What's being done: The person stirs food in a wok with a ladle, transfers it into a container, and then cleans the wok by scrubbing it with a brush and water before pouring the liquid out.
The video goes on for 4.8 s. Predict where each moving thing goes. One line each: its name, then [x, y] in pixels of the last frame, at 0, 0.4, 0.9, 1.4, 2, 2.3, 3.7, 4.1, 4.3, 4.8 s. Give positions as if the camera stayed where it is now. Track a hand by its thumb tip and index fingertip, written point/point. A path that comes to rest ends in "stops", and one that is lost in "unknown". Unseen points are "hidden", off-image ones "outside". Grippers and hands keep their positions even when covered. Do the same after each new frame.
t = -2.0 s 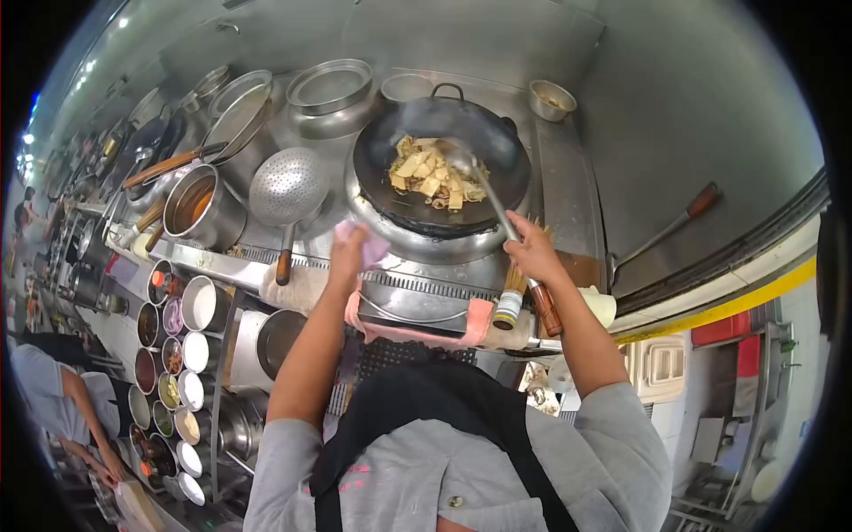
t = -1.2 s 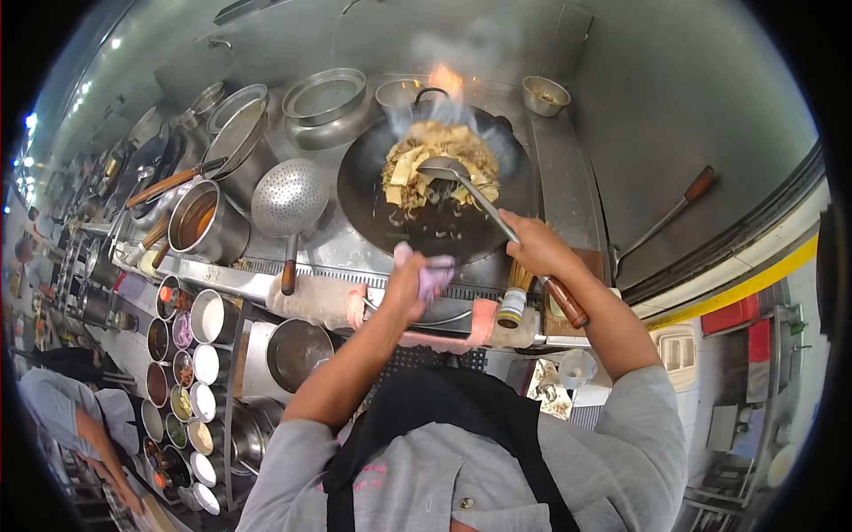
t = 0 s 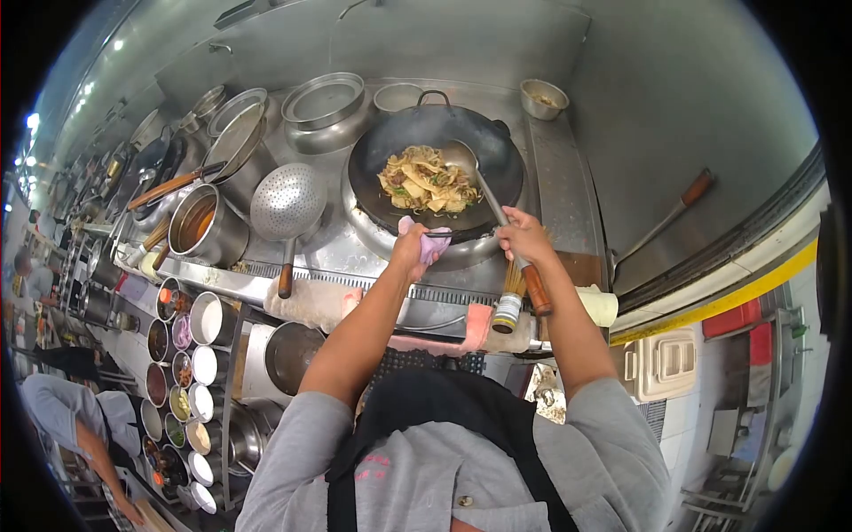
steel ladle with wooden handle: [498, 213] [485, 181] [489, 200] [507, 251] [492, 226] [492, 239] [497, 184] [459, 194] [481, 198] [493, 224]
light purple cloth: [427, 242] [426, 241] [426, 242] [433, 245] [429, 265] [427, 251] [429, 243] stops
left hand: [425, 227]/[433, 228] [427, 226]/[431, 226] [424, 226]/[431, 226] [431, 229]/[441, 228] [426, 253]/[433, 250] [426, 234]/[429, 236] [427, 229]/[436, 228] stops
right hand: [501, 231]/[505, 208] [482, 191]/[486, 172] [521, 226]/[500, 196] [529, 280]/[511, 247] [505, 247]/[495, 221] [506, 258]/[491, 226] [496, 199]/[500, 177] [466, 206]/[450, 176] [509, 222]/[490, 192] [506, 251]/[498, 220]

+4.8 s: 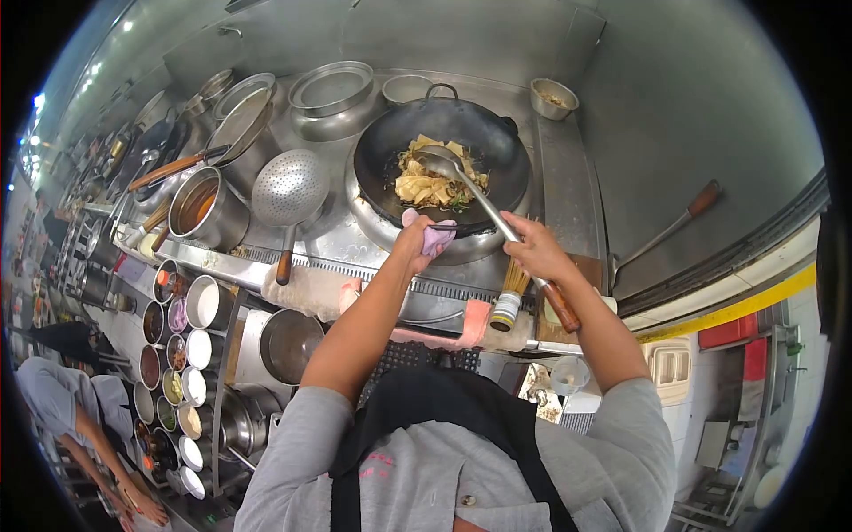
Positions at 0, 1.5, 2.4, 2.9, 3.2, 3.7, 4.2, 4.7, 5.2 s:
steel ladle with wooden handle: [497, 221] [501, 239] [527, 249] [509, 205] [504, 177] [482, 188] [541, 197] [591, 241] [581, 271]
light purple cloth: [431, 234] [429, 247] [430, 242] [430, 235] [430, 235] [429, 236] [428, 238] [382, 298] [330, 398]
left hand: [432, 220]/[441, 221] [426, 236]/[431, 233] [428, 224]/[436, 224] [430, 220]/[438, 220] [429, 219]/[436, 220] [427, 219]/[433, 222] [426, 214]/[432, 220] [373, 286]/[381, 279] [324, 387]/[329, 375]
right hand: [508, 248]/[502, 216] [512, 255]/[498, 226] [544, 280]/[531, 245] [511, 226]/[513, 203] [502, 192]/[506, 172] [506, 207]/[483, 182] [549, 226]/[547, 200] [589, 269]/[594, 242] [413, 349]/[405, 339]

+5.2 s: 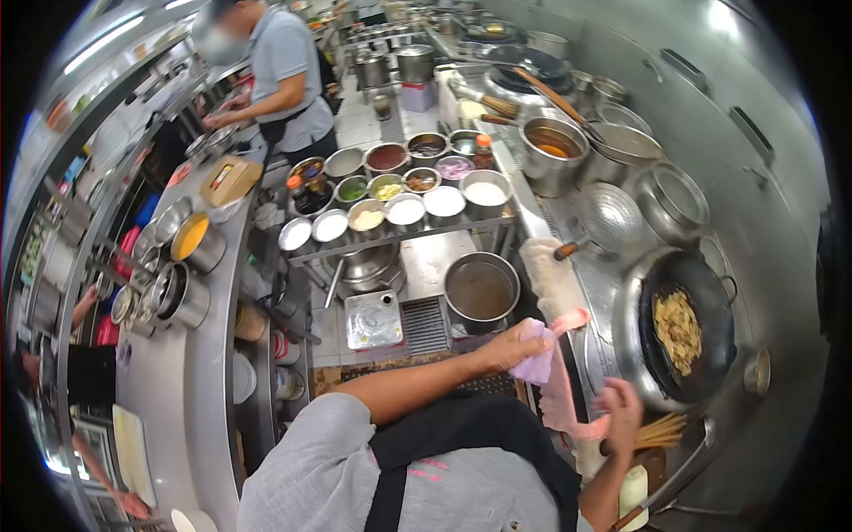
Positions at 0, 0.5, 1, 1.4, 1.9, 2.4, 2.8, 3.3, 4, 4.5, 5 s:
black two-handled wok: [687, 326] [687, 326] [687, 326] [687, 326] [689, 326] [683, 328] [669, 338] [674, 336] [685, 328] stops
steel ladle with wooden handle: [674, 479] [674, 479] [674, 479] [674, 479] [687, 469] [694, 414] [690, 401] [689, 400] [691, 409] [708, 384] [699, 348]
light purple cloth: [534, 351] [468, 363] [481, 362] [578, 350] [652, 351] [655, 353] [623, 371] [629, 368] [653, 351] stops
left hand: [548, 342]/[550, 340] [451, 353]/[458, 347] [492, 366]/[497, 348] [584, 354]/[587, 351] [669, 334]/[662, 346] [665, 349]/[666, 353] [637, 364]/[639, 370] [640, 362]/[642, 368] [663, 345]/[664, 351] stops
right hand: [606, 392]/[606, 383] [473, 362]/[476, 352] [478, 384]/[485, 365] [667, 434]/[681, 423] [675, 477]/[687, 472] [682, 442]/[695, 418] [681, 422]/[696, 399] [679, 420]/[696, 395] [678, 432]/[694, 413] [697, 392]/[709, 385] [693, 376]/[703, 348]

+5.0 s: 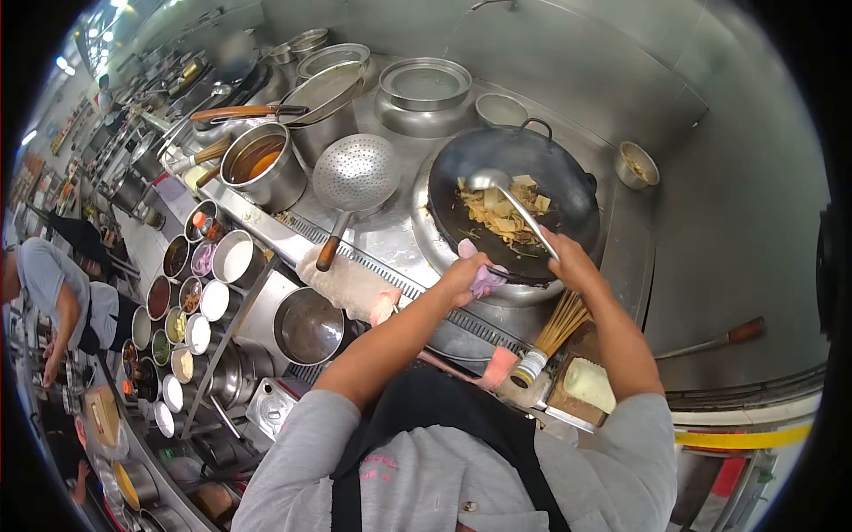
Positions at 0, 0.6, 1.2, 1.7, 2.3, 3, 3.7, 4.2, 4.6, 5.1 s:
black two-handled wok: [513, 202] [516, 203] [512, 201] [512, 209] [502, 232] [517, 221] [517, 218] [515, 202] stops
steel ladle with wooden handle: [535, 230] [582, 258] [576, 260] [579, 281] [566, 323] [552, 299] [596, 320] [577, 257] [540, 245] [583, 290]
light purple cloth: [481, 271] [480, 270] [480, 270] [477, 271] [456, 339] [470, 311] [474, 296] [485, 276] stops
left hand: [489, 260]/[494, 263] [491, 256]/[493, 262] [491, 256]/[492, 263] [487, 259]/[493, 266] [466, 318]/[471, 321] [474, 299]/[483, 301] [479, 280]/[490, 286] [488, 263]/[499, 267] [490, 261]/[498, 266] [495, 260]/[499, 262]
right hand: [552, 258]/[541, 224] [578, 295]/[584, 269] [571, 289]/[579, 271] [573, 307]/[585, 279] [573, 358]/[575, 311] [554, 326]/[559, 288] [594, 351]/[603, 313] [571, 276]/[585, 253] [543, 260]/[536, 227] [582, 318]/[589, 285]

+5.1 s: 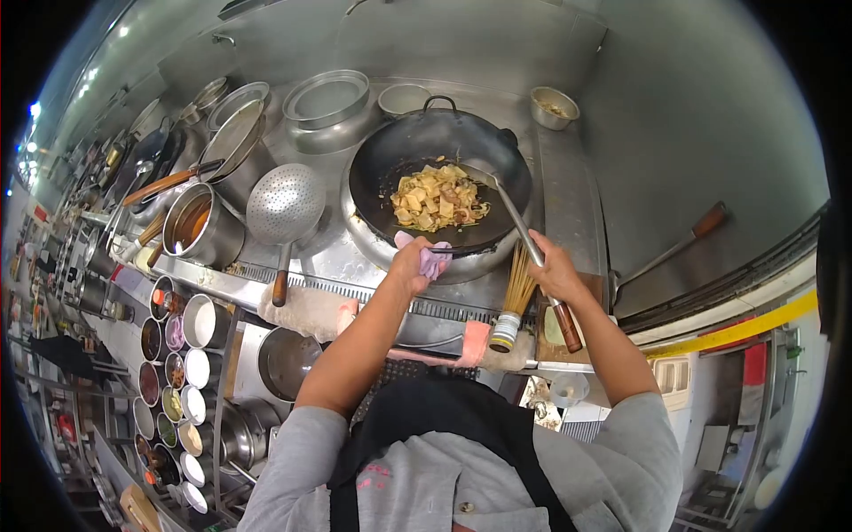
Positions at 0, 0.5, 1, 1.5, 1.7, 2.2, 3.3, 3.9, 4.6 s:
black two-handled wok: [439, 180] [434, 210] [426, 220] [428, 211] [425, 210] [432, 204] [422, 223] [424, 221] [449, 269]
steel ladle with wooden handle: [527, 239] [507, 264] [502, 279] [537, 291] [538, 281] [470, 296] [463, 318] [469, 320] [472, 401]
light purple cloth: [427, 258] [418, 317] [412, 318] [405, 298] [393, 282] [384, 305] [372, 323] [372, 326] [338, 330]
left hand: [431, 240]/[437, 241] [418, 301]/[426, 294] [411, 305]/[422, 299] [404, 283]/[410, 282] [396, 263]/[403, 261] [386, 299]/[385, 283] [371, 305]/[385, 307] [374, 311]/[387, 312] [342, 317]/[351, 331]
right hand: [535, 266]/[531, 232] [523, 285]/[509, 246] [517, 302]/[504, 259] [542, 332]/[543, 287] [535, 306]/[541, 272] [468, 319]/[464, 303] [475, 376]/[477, 366] [488, 340]/[476, 344] [457, 438]/[455, 423]

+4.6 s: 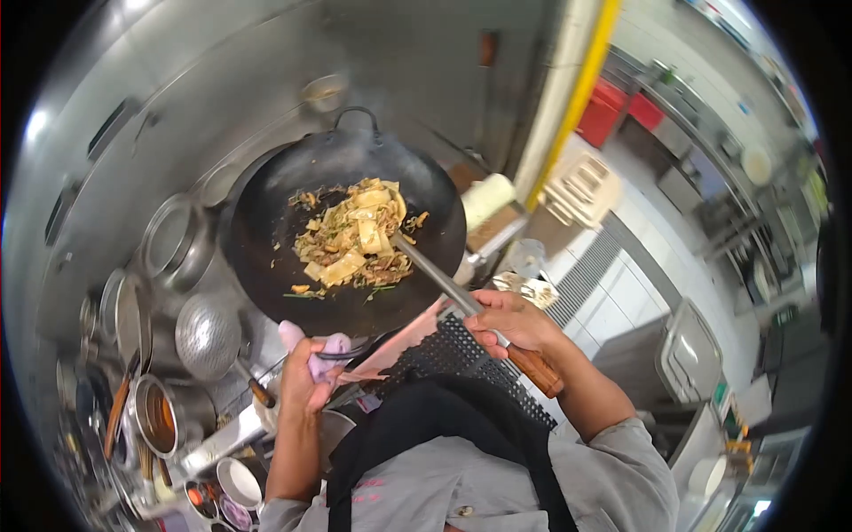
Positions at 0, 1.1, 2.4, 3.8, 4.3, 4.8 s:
black two-handled wok: [346, 234] [456, 367] [674, 431] [706, 430] [667, 433] [669, 430]
steel ladle with wooden handle: [450, 289] [326, 530] hidden outside outside outside
light purple cloth: [321, 352] [326, 324] [520, 410] [589, 376] [542, 377] [540, 380]
left hand: [314, 340]/[329, 343] [309, 293]/[298, 301] [541, 397]/[536, 402] [608, 369]/[602, 372] [566, 374]/[564, 374] [557, 371]/[548, 368]
right hand: [471, 322]/[459, 316] [268, 490]/[280, 487] outside outside outside outside

